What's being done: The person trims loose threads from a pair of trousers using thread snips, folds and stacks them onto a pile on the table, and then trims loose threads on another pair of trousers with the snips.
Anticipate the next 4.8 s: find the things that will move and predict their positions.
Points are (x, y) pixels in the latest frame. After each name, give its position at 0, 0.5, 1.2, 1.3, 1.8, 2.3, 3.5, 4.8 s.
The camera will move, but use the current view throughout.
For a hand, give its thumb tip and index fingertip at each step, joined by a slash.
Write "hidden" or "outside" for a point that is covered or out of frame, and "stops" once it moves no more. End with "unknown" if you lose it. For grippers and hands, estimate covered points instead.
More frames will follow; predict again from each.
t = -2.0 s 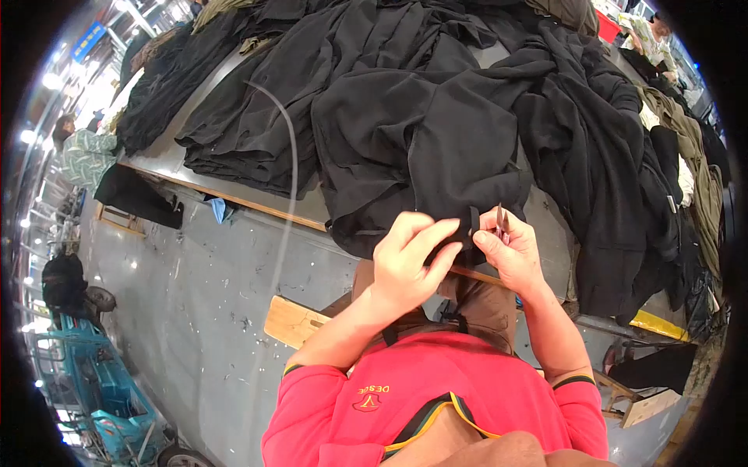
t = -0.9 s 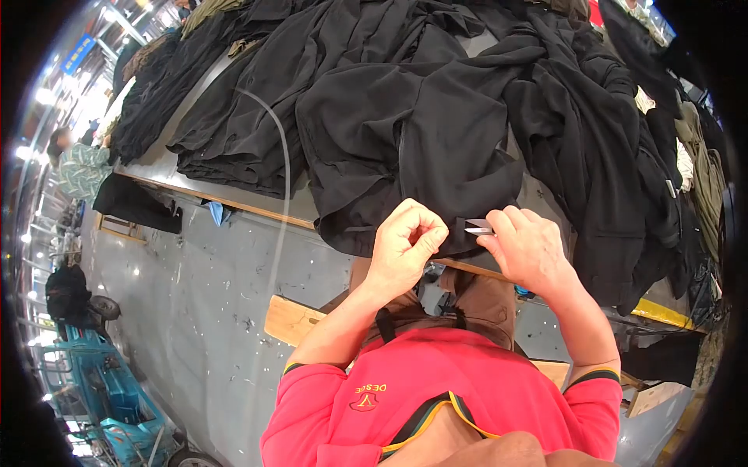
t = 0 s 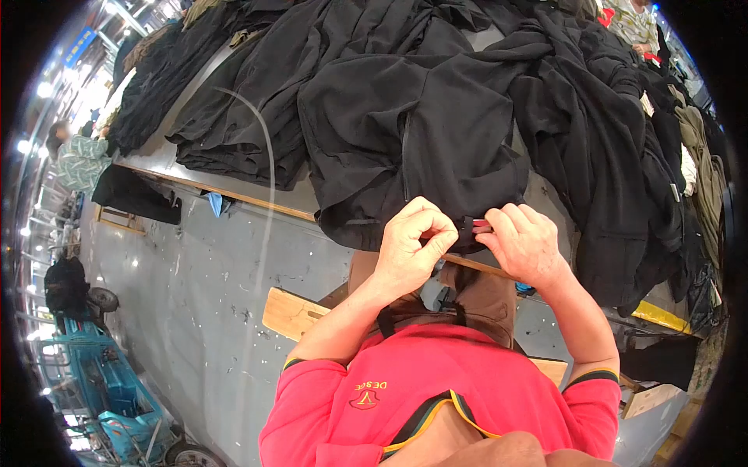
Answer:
black trousers: (429, 121) (428, 123) (434, 131) (433, 132) (426, 132) (421, 112) (460, 147) (473, 140)
thread snips: (480, 226) (491, 221) (488, 255) (484, 258) (483, 250) (474, 206) (529, 247) (548, 202)
left hand: (457, 235)/(450, 239) (453, 262)/(438, 277) (466, 253)/(473, 262) (468, 256)/(472, 266) (475, 288)/(469, 300) (404, 150)/(391, 145) (416, 242)/(411, 216) (479, 211)/(478, 204)
right hand: (481, 237)/(492, 224) (490, 232)/(500, 222) (497, 263)/(494, 273) (492, 262)/(490, 283) (487, 256)/(493, 277) (468, 215)/(479, 203) (514, 252)/(518, 225) (527, 202)/(525, 216)

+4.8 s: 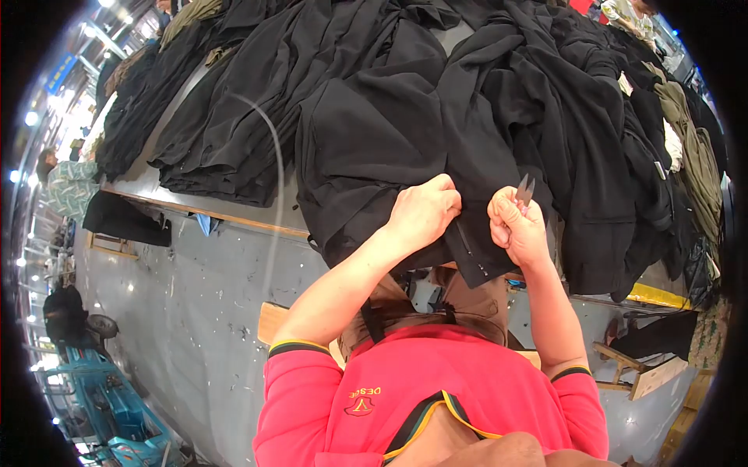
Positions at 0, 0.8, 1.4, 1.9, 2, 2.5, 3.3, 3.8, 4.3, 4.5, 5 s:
black trousers: (442, 140) (433, 137) (438, 153) (437, 151) (436, 151) (438, 159) (436, 167) (437, 166) (439, 159) (440, 158) (446, 154)
thread snips: (524, 195) (459, 196) (483, 183) (450, 254) (452, 249) (495, 265) (465, 270) (466, 272) (499, 262) (499, 288) (487, 294)
left hand: (456, 211)/(454, 203) (448, 191)/(441, 195) (471, 276)/(463, 288) (472, 272)/(474, 276) (471, 270)/(474, 274) (473, 283)/(470, 284) (446, 271)/(444, 271) (445, 274)/(442, 272) (441, 281)/(439, 283) (460, 284)/(463, 292) (463, 285)/(468, 294)
right hand: (501, 197)/(501, 212) (459, 206)/(474, 204) (481, 192)/(482, 197) (461, 262)/(465, 249) (461, 258)/(467, 250) (468, 266)/(476, 266) (467, 280)/(482, 270) (466, 283)/(481, 272) (491, 277)/(498, 263) (491, 298)/(501, 280) (485, 301)/(496, 289)

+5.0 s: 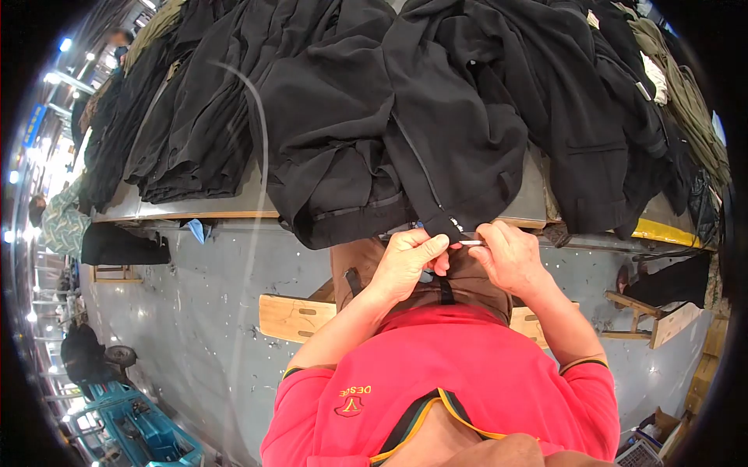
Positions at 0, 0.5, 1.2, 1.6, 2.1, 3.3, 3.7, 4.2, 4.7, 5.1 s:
black trousers: (395, 99) (392, 101) (377, 107) (381, 106) (374, 109) (356, 79) (355, 64) (339, 89) (344, 92) (339, 105)
thread snips: (472, 243) (466, 241) (432, 223) (454, 233) (435, 216) (389, 90) (405, 29) (386, 92) (398, 123) (411, 140)
left hand: (442, 236)/(451, 245) (445, 241)/(453, 245) (433, 239)/(438, 238) (430, 239)/(431, 241) (425, 242)/(417, 249) (320, 156)/(299, 121) (295, 127)/(302, 127) (286, 161)/(290, 166) (257, 188)/(244, 184) (312, 238)/(289, 237)
right hand: (471, 252)/(482, 236) (471, 250)/(480, 240) (426, 226)/(426, 215) (435, 243)/(454, 242) (437, 229)/(457, 213) (370, 102)/(368, 93) (376, 31)/(383, 51) (376, 111)/(369, 79) (388, 155)/(359, 141) (396, 173)/(376, 156)

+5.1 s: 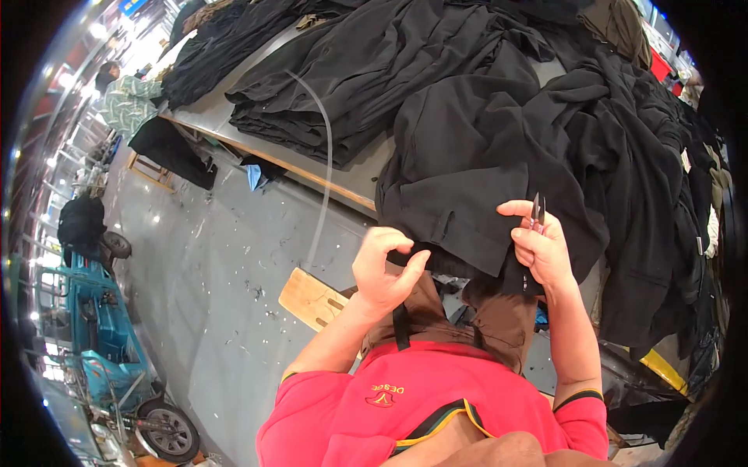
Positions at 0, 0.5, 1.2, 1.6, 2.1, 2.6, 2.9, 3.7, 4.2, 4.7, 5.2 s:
black trousers: (500, 154) (494, 158) (482, 152) (478, 152) (477, 153) (490, 155) (491, 156) (489, 157) (493, 157) stops
thread snips: (538, 214) (519, 246) (462, 215) (465, 219) (487, 237) (462, 258) (462, 262) (471, 310) (454, 243) (478, 228) (477, 225)
left hand: (422, 251)/(408, 241) (418, 241)/(436, 251) (418, 272)/(420, 278) (442, 232)/(438, 221) (387, 238)/(386, 257) (411, 247)/(433, 260) (418, 256)/(436, 270) (418, 258)/(424, 272) (428, 254)/(434, 245) (425, 274)/(434, 291) (445, 245)/(449, 239)
right hand: (515, 234)/(503, 210) (492, 244)/(488, 219) (442, 220)/(454, 217) (439, 223)/(452, 221) (457, 257)/(470, 254) (453, 265)/(450, 244) (447, 264)/(449, 257) (460, 304)/(470, 303) (448, 250)/(462, 247) (466, 247)/(465, 252) (463, 247)/(463, 249)

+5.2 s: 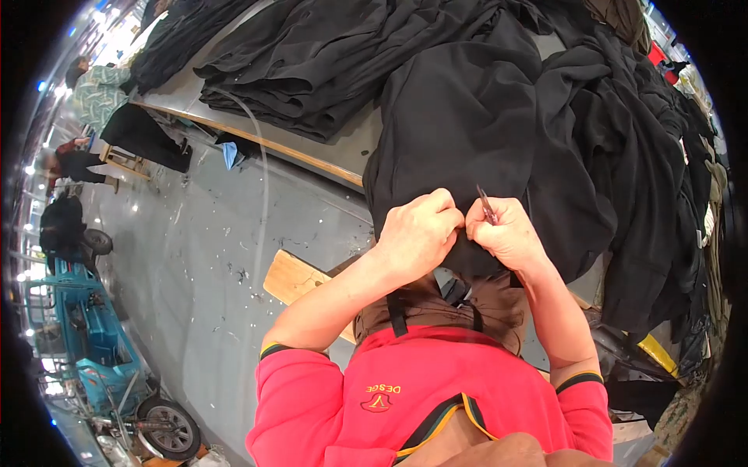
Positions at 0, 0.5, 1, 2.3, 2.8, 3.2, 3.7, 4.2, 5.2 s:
black trousers: (506, 128) (504, 130) (502, 130) (494, 130) (491, 129) (484, 124) (493, 115) (496, 123) (491, 122)
thread snips: (487, 208) (467, 221) (466, 215) (446, 295) (405, 169) (429, 154) (430, 267) (412, 109) (456, 83)
left hand: (450, 228)/(455, 223) (446, 215)/(438, 218) (402, 228)/(386, 263) (432, 276)/(431, 284) (406, 213)/(397, 197) (401, 190)/(387, 179) (386, 154)/(373, 140) (392, 170)/(384, 144) (328, 161)/(340, 180)
right hand: (471, 231)/(473, 234) (465, 231)/(483, 226) (468, 224)/(482, 223) (459, 294)/(454, 286) (408, 174)/(396, 159) (409, 161)/(417, 156) (419, 267)/(432, 252) (400, 113)/(389, 91) (434, 89)/(431, 98)

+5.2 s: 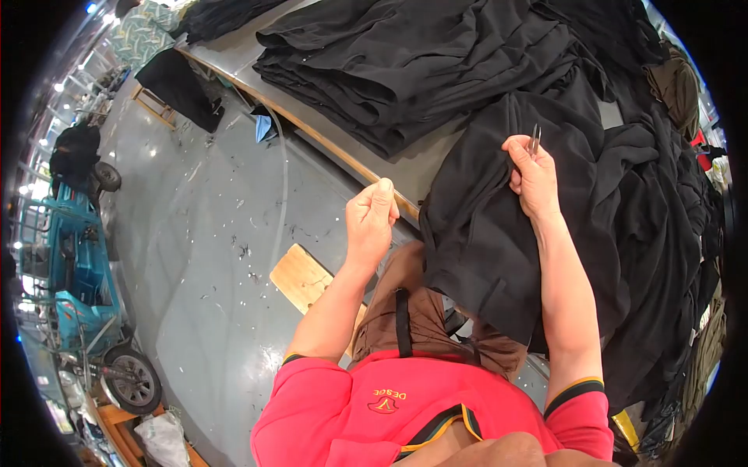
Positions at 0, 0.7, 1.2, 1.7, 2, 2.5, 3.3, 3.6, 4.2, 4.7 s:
black trousers: (547, 184) (551, 208) (557, 212) (557, 207) (557, 205) (558, 210) (583, 223) (603, 231) (588, 207) (597, 201)
thread snips: (534, 142) (561, 171) (489, 279) (449, 293) (454, 344) (462, 352) (492, 366) (631, 322) (610, 219) (618, 221)
left hand: (390, 184)/(396, 207) (406, 205)/(411, 238) (435, 283)/(461, 286) (438, 290)/(455, 288) (440, 288)/(451, 293) (439, 290)/(453, 300) (445, 333)/(455, 313) (466, 388)/(477, 381) (568, 218)/(573, 210) (591, 232)/(595, 225)
right hand: (511, 141)/(506, 148) (542, 176)/(532, 163) (476, 284)/(472, 268) (458, 279)/(457, 276) (461, 329)/(464, 325) (470, 349)/(454, 334) (496, 366)/(497, 358) (621, 314)/(628, 301) (598, 219)/(592, 227) (606, 218)/(600, 225)

